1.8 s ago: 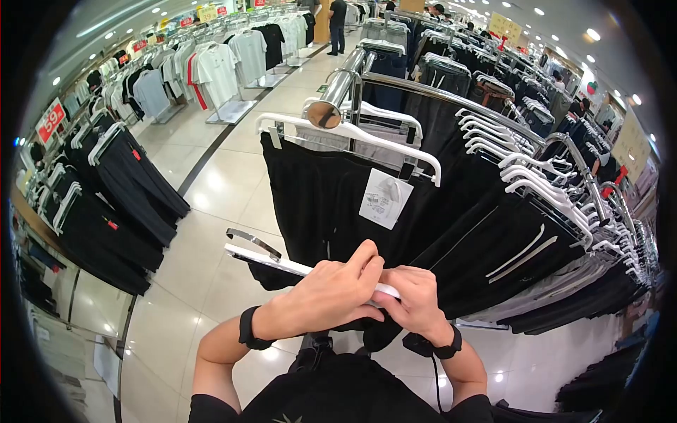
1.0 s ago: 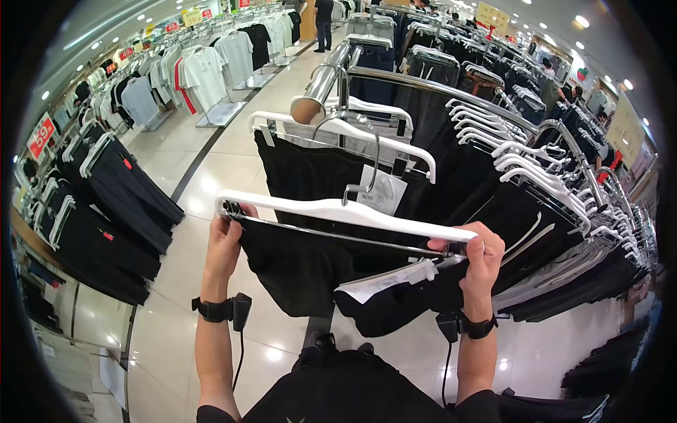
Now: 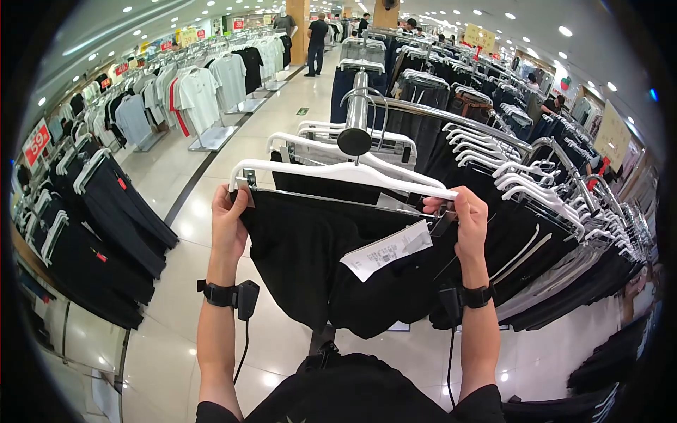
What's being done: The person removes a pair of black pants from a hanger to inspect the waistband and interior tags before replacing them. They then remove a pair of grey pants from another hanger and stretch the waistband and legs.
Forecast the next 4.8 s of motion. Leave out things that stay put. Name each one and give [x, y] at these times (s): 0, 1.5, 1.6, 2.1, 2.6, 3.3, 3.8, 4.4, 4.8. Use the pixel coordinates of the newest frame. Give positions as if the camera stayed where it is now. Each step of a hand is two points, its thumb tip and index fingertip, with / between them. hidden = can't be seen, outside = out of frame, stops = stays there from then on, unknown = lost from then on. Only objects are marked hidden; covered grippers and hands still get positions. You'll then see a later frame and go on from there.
black pants on white clip hanger: [338, 245] [337, 260] [335, 259] [341, 255] [337, 249] [333, 250] [335, 255] [345, 261] [341, 256]
left hand: [243, 188]/[243, 187] [275, 293]/[272, 288] [273, 296]/[270, 292] [259, 283]/[246, 274] [299, 292]/[288, 272] [284, 270]/[285, 261] [286, 272]/[289, 258] [323, 300]/[313, 282] [367, 323]/[349, 313]
right hand: [460, 191]/[437, 201] [398, 304]/[407, 304] [399, 304]/[407, 304] [425, 279]/[432, 264] [392, 282]/[396, 265] [391, 277]/[398, 265] [396, 288]/[404, 283] [408, 301]/[405, 284] [396, 299]/[398, 282]

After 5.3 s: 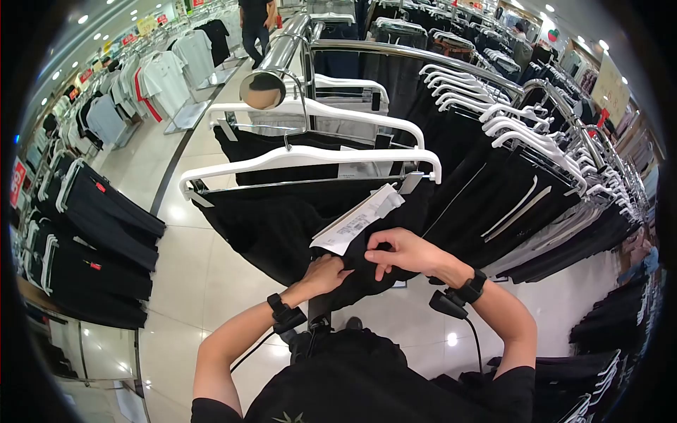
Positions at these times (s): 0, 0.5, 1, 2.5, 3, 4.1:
left hand: [351, 273]/[338, 274] [346, 272]/[349, 258] [345, 270]/[328, 273] [360, 287]/[348, 286] [246, 256]/[227, 232] [264, 252]/[237, 251]
right hand: [365, 256]/[372, 260] [382, 263]/[383, 260] [396, 222]/[397, 232] [383, 272]/[377, 254] [369, 265]/[367, 245] [372, 257]/[371, 252]

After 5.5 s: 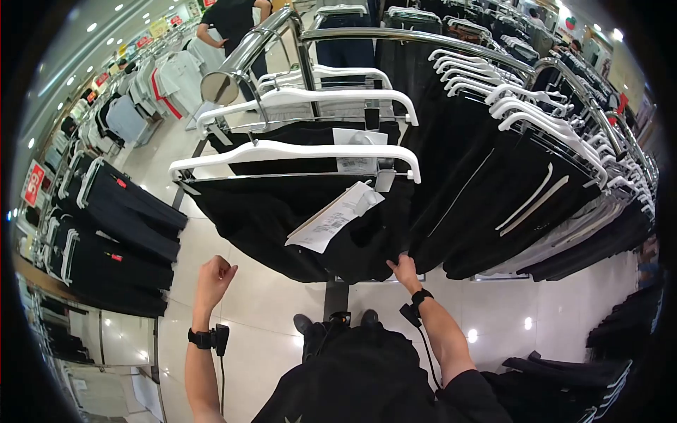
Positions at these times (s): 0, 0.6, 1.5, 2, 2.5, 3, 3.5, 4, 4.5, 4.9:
black pants on white clip hanger: [305, 220] [313, 220] [340, 50] stops
grey pants on white clip hanger: hidden hidden hidden [302, 140] [302, 140] [302, 140] [302, 140] [336, 146] [336, 144] [335, 165]
left hand: [235, 268]/[225, 270] [250, 279]/[240, 279] [205, 274]/[201, 272] [196, 274]/[193, 273] [191, 216]/[188, 217] [221, 164]/[219, 164] [264, 118]/[277, 111] [273, 123]/[276, 127] [268, 116]/[275, 119] [300, 93]/[305, 94]
right hand: [388, 262]/[394, 260] [394, 262]/[405, 264] [334, 290]/[338, 288] [225, 256]/[232, 236] [240, 201]/[257, 186] [266, 169]/[285, 162] [261, 139]/[289, 131] [274, 146]/[283, 148] [272, 156]/[272, 160] [271, 167]/[270, 169]

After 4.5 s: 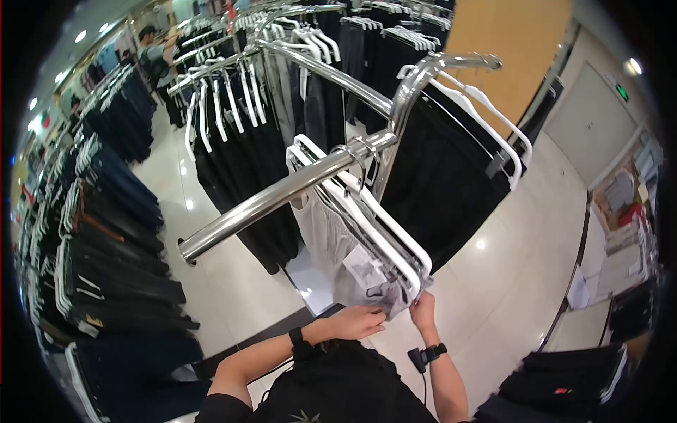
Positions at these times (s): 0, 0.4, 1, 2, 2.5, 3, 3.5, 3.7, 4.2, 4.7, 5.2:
grey pants on white clip hanger: [347, 241] [352, 252] [356, 257] [280, 231] [293, 231] [293, 233] [290, 238] [285, 237] [259, 253] [216, 273] [219, 293]
left hand: [381, 330]/[376, 323] [294, 347]/[289, 343] [247, 354]/[243, 351] [206, 274]/[206, 271] [212, 267]/[214, 265] [210, 273]/[209, 270] [210, 284]/[210, 281] [209, 283]/[209, 280] [210, 281]/[211, 278] [213, 256]/[221, 239] [217, 263]/[231, 251]
right hand: [407, 295]/[410, 291] [408, 301]/[410, 300] [393, 314]/[400, 312] [333, 270]/[343, 246] [363, 256]/[369, 248] [351, 258]/[364, 269] [345, 253]/[359, 270] [340, 252]/[354, 272] [291, 294]/[300, 316] [224, 354]/[229, 365] [179, 373]/[180, 383]

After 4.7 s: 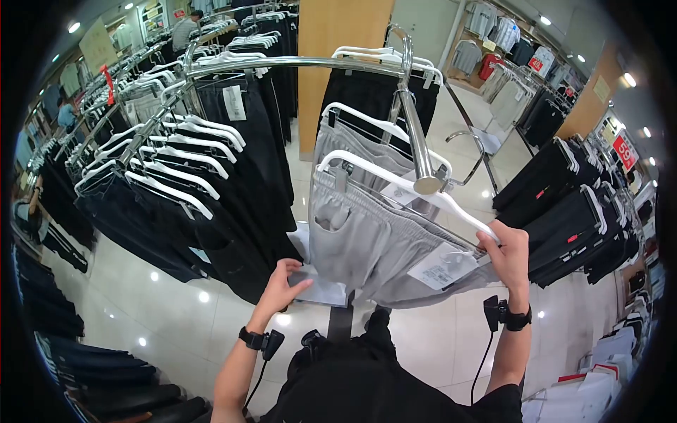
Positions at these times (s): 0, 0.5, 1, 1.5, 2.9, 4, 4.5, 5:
grey pants on white clip hanger: [386, 241] [380, 275] [362, 257] [373, 204] [361, 170] [313, 251] [317, 284] [334, 319]
left hand: [311, 283]/[299, 266] [326, 281]/[321, 263] [305, 287]/[300, 264] [278, 323]/[274, 312] [230, 363]/[226, 362] [242, 292]/[218, 273] [223, 253]/[208, 230] [282, 271]/[265, 261]
right hand: [479, 233]/[484, 237] [500, 262]/[508, 261] [517, 225]/[522, 234] [560, 156]/[551, 179] [562, 113]/[554, 140] [464, 167]/[469, 175] [448, 218]/[450, 228] [389, 287]/[380, 298]

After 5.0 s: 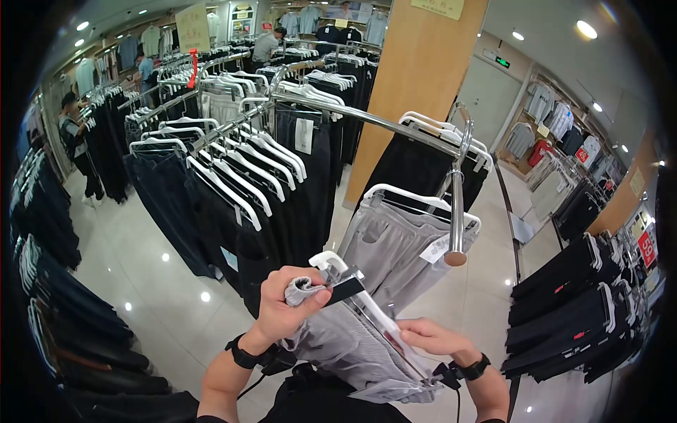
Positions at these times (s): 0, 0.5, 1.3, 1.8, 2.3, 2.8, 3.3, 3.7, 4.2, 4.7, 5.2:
grey pants on white clip hanger: [349, 344] [345, 343] [347, 340] [345, 344] [337, 341] [331, 336] [333, 334] [327, 331] [301, 326] [294, 326] [299, 322]
left hand: [325, 291]/[315, 279] [316, 295]/[306, 284] [340, 327]/[333, 313] [341, 333]/[332, 317] [338, 330]/[324, 311] [326, 324]/[310, 304] [329, 315]/[327, 297] [311, 303]/[307, 290] [290, 291]/[279, 275] [260, 282]/[252, 270] [248, 281]/[243, 264]
right hand: [400, 332]/[389, 341] [391, 343]/[380, 338] [371, 324]/[369, 297] [358, 326]/[351, 312] [353, 321]/[346, 310] [357, 314]/[353, 301] [351, 316]/[349, 299] [375, 319]/[367, 292] [365, 348]/[357, 335] [370, 343]/[361, 332] [397, 335]/[401, 318]

